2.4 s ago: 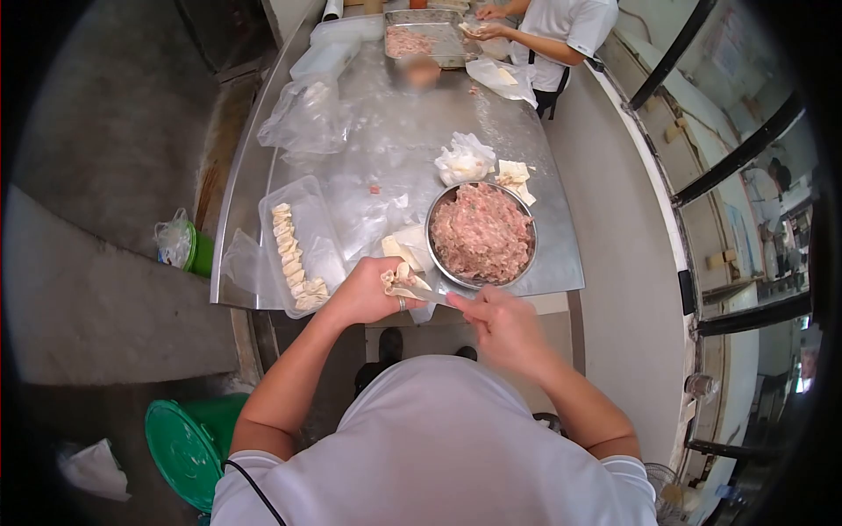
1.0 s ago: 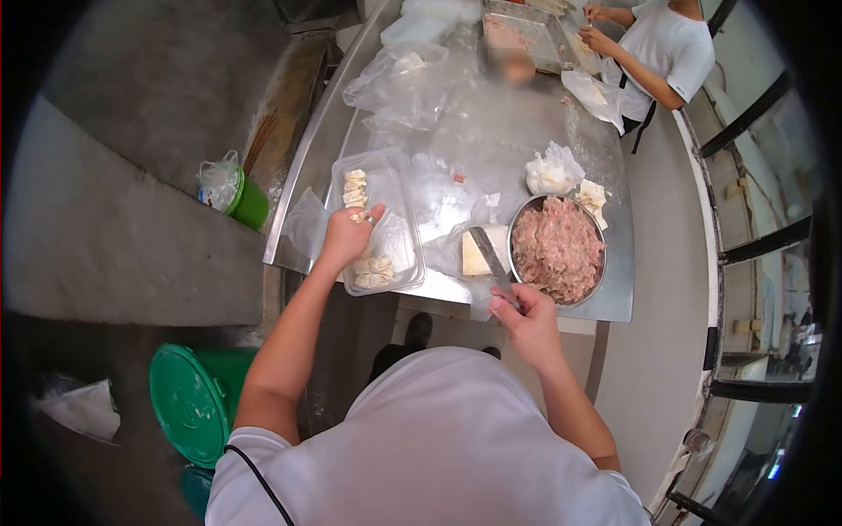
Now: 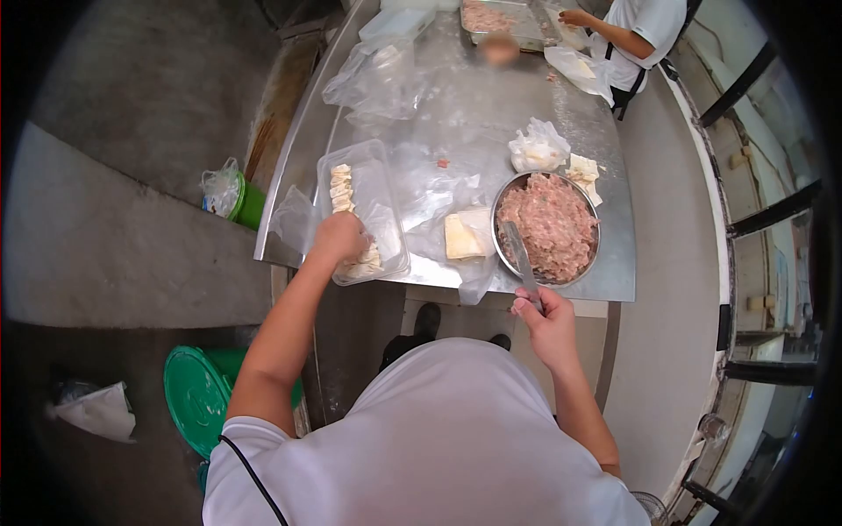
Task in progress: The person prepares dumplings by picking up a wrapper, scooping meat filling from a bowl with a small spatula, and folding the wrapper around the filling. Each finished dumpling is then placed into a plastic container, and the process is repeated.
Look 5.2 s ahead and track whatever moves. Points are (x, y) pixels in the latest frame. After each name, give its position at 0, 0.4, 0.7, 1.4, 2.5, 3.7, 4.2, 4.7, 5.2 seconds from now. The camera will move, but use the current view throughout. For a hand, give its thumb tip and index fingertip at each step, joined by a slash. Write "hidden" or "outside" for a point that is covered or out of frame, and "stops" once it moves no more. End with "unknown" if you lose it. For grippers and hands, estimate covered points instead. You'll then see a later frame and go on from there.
small metal spatula: (522, 260) (537, 269) (544, 279) (557, 279) (546, 281) (525, 272) (498, 278) (504, 245) (485, 236)
square dumpling wrapper: hidden (477, 233) (474, 231) (442, 223) (453, 246) (508, 238) (460, 259) (473, 279) (439, 270)
left hand: (368, 239)/(360, 235) (478, 258)/(472, 243) (475, 246)/(473, 242) (425, 211)/(440, 207) (435, 224)/(463, 222) (479, 213)/(506, 223) (474, 281)/(476, 261) (496, 314)/(497, 279) (468, 275)/(460, 279)
right hand: (517, 300)/(516, 295) (530, 308)/(528, 304) (537, 316)/(535, 313) (582, 305)/(576, 287) (562, 294)/(556, 286) (539, 306)/(535, 283) (543, 309)/(522, 287) (500, 292)/(501, 288) (488, 278)/(487, 273)

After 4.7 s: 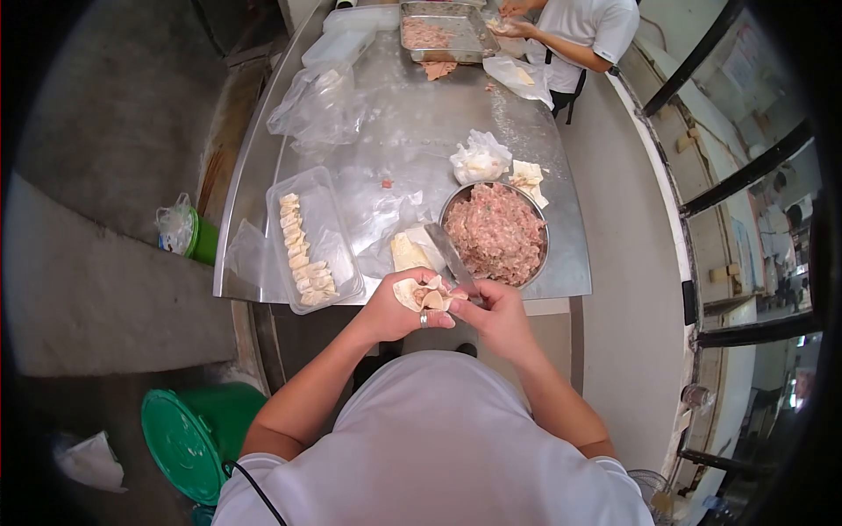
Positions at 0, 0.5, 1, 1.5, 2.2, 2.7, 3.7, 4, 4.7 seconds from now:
small metal spatula: (451, 258) (431, 252) (450, 267) (432, 275) (455, 272) (480, 276) (465, 265) (429, 243) (525, 283)
square dumpling wrapper: (424, 295) (392, 289) (282, 237) (304, 240) (316, 254) stops
square dumpling wrapper: (409, 252) (409, 252) (409, 252) (409, 252) (409, 252) (409, 252) (418, 252) (411, 260) (419, 285)
left hand: (450, 325)/(448, 292) (419, 291)/(413, 296) (291, 217)/(301, 237) (311, 250)/(304, 244) (312, 259)/(307, 254) (426, 276)/(423, 263) (421, 256)/(422, 258) (396, 245)/(402, 246) (402, 264)/(420, 262)
right hand: (452, 304)/(453, 299) (438, 292)/(437, 287) (455, 306)/(455, 312) (441, 315)/(443, 319) (459, 312)/(458, 311) (480, 312)/(479, 310) (469, 296)/(465, 301) (430, 274)/(432, 287) (548, 301)/(539, 284)

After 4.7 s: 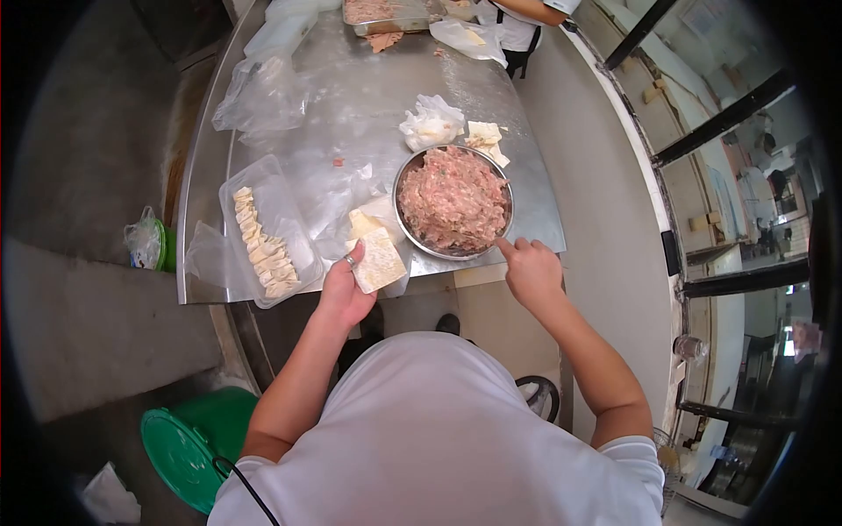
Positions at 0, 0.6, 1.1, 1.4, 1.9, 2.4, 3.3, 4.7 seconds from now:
small metal spatula: (489, 246) (470, 253) (475, 240) (465, 247) (452, 259) (442, 255) (450, 249) (437, 257)
square dumpling wrapper: (376, 262) (378, 265) (404, 250) (396, 250) (408, 277) (418, 259) (414, 233) (413, 247)
left hand: (356, 242)/(376, 237) (356, 247)/(377, 243) (384, 231)/(397, 225) (376, 229)/(392, 225) (391, 258)/(404, 258) (388, 238)/(415, 229) (380, 224)/(404, 213) (387, 217)/(417, 222)
right hand: (516, 262)/(504, 245) (499, 269)/(494, 263) (493, 260)/(485, 252) (490, 264)/(487, 248) (469, 273)/(465, 264) (456, 281)/(449, 257) (477, 284)/(465, 259) (483, 291)/(463, 266)

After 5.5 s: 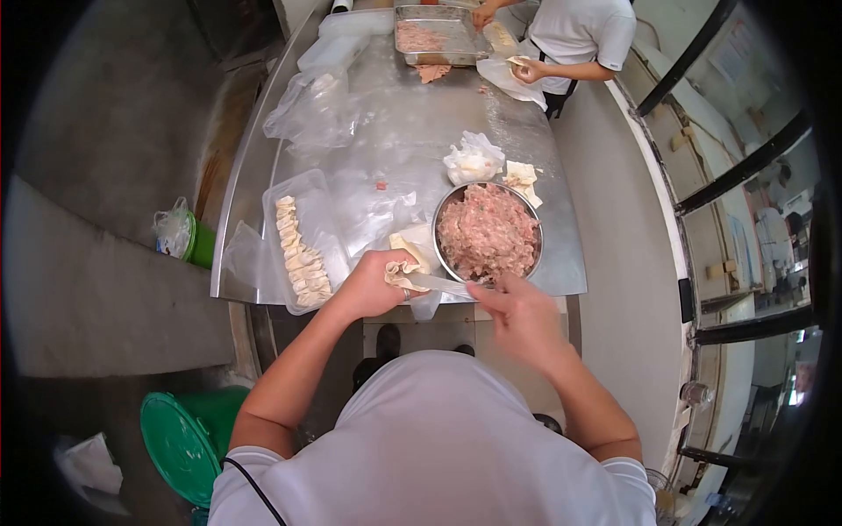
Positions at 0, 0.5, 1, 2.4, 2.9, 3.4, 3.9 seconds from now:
small metal spatula: (441, 284) (439, 255) (414, 257) (456, 277) (473, 282) (526, 282) (502, 286)
square dumpling wrapper: (403, 274) (405, 296) (289, 247) (308, 248) stops
square dumpling wrapper: (409, 247) (409, 247) (409, 247) (409, 247) (413, 247) (409, 271) (412, 289)
left hand: (420, 294)/(417, 273) (432, 314)/(416, 301) (310, 229)/(316, 248) (307, 241)/(300, 240) (428, 276)/(423, 265) (399, 247)/(413, 244) (394, 271)/(414, 268)
right hand: (493, 307)/(475, 289) (426, 298)/(424, 292) (414, 290)/(412, 289) (456, 307)/(454, 308) (476, 313)/(474, 311) (558, 305)/(548, 291) (524, 304)/(525, 304)

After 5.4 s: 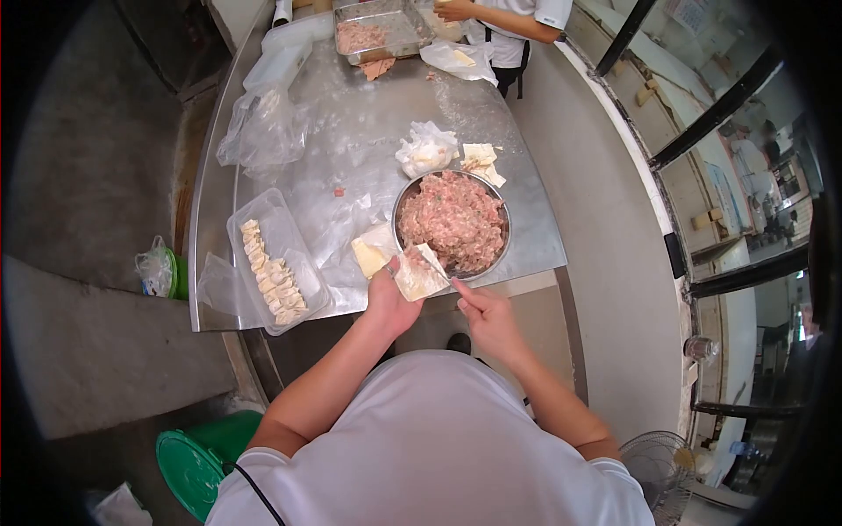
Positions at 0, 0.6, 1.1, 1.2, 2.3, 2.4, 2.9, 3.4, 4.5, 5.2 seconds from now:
small metal spatula: (439, 271) (430, 271) (419, 270) (415, 271) (340, 265) (341, 260) (361, 264) (378, 270) (402, 257) (442, 268)
square dumpling wrapper: (420, 272) (396, 251) (390, 244) (385, 245) (324, 308) (301, 299) (223, 249) (264, 246) (269, 255) (269, 255)
left hand: (396, 257)/(419, 248) (366, 237)/(392, 229) (350, 237)/(383, 234) (367, 255)/(381, 252) (351, 302)/(349, 315) (324, 288)/(329, 304) (230, 228)/(243, 246) (267, 258)/(261, 245) (367, 266)/(362, 262) (388, 263)/(382, 253)
right hand: (463, 303)/(453, 282) (473, 304)/(452, 278) (447, 303)/(435, 280) (443, 302)/(429, 281) (357, 304)/(357, 303) (357, 303)/(357, 303) (376, 301)/(376, 302) (392, 302)/(391, 306) (413, 291)/(412, 298) (452, 300)/(451, 309)

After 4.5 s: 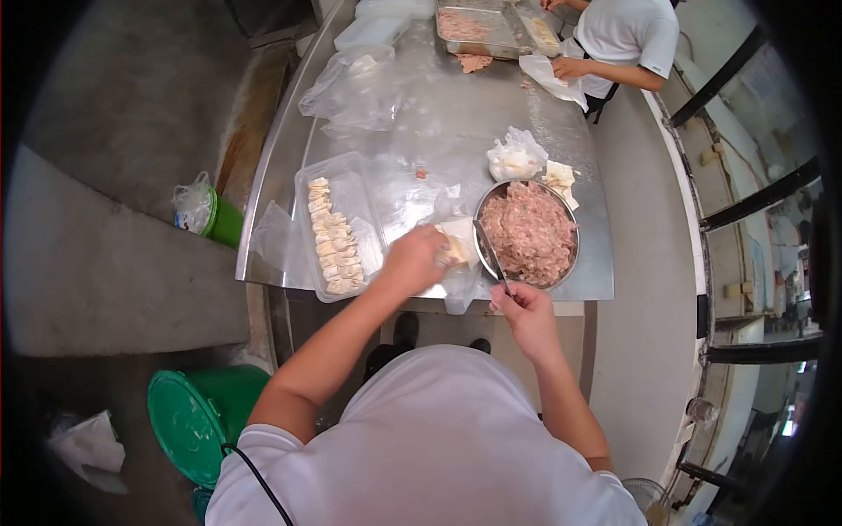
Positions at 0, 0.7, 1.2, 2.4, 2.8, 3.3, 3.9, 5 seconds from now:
small metal spatula: (492, 256) (524, 277) (517, 276) (543, 271) (568, 282) (542, 288) (524, 285) (498, 269)
square dumpling wrapper: (455, 243) (455, 243) (442, 246) (409, 245) (462, 284) (442, 286) (475, 257) (476, 249)
left hand: (448, 256)/(444, 250) (467, 258)/(463, 246) (450, 247)/(446, 251) (402, 239)/(416, 230) (464, 264)/(480, 260) (440, 262)/(458, 258) (465, 237)/(493, 237) (454, 215)/(491, 226)
right hand: (495, 292)/(492, 299) (527, 309)/(522, 317) (520, 308)/(516, 314) (571, 293)/(564, 279) (593, 298)/(590, 295) (570, 300)/(564, 296) (549, 328)/(542, 298) (528, 312)/(519, 286)

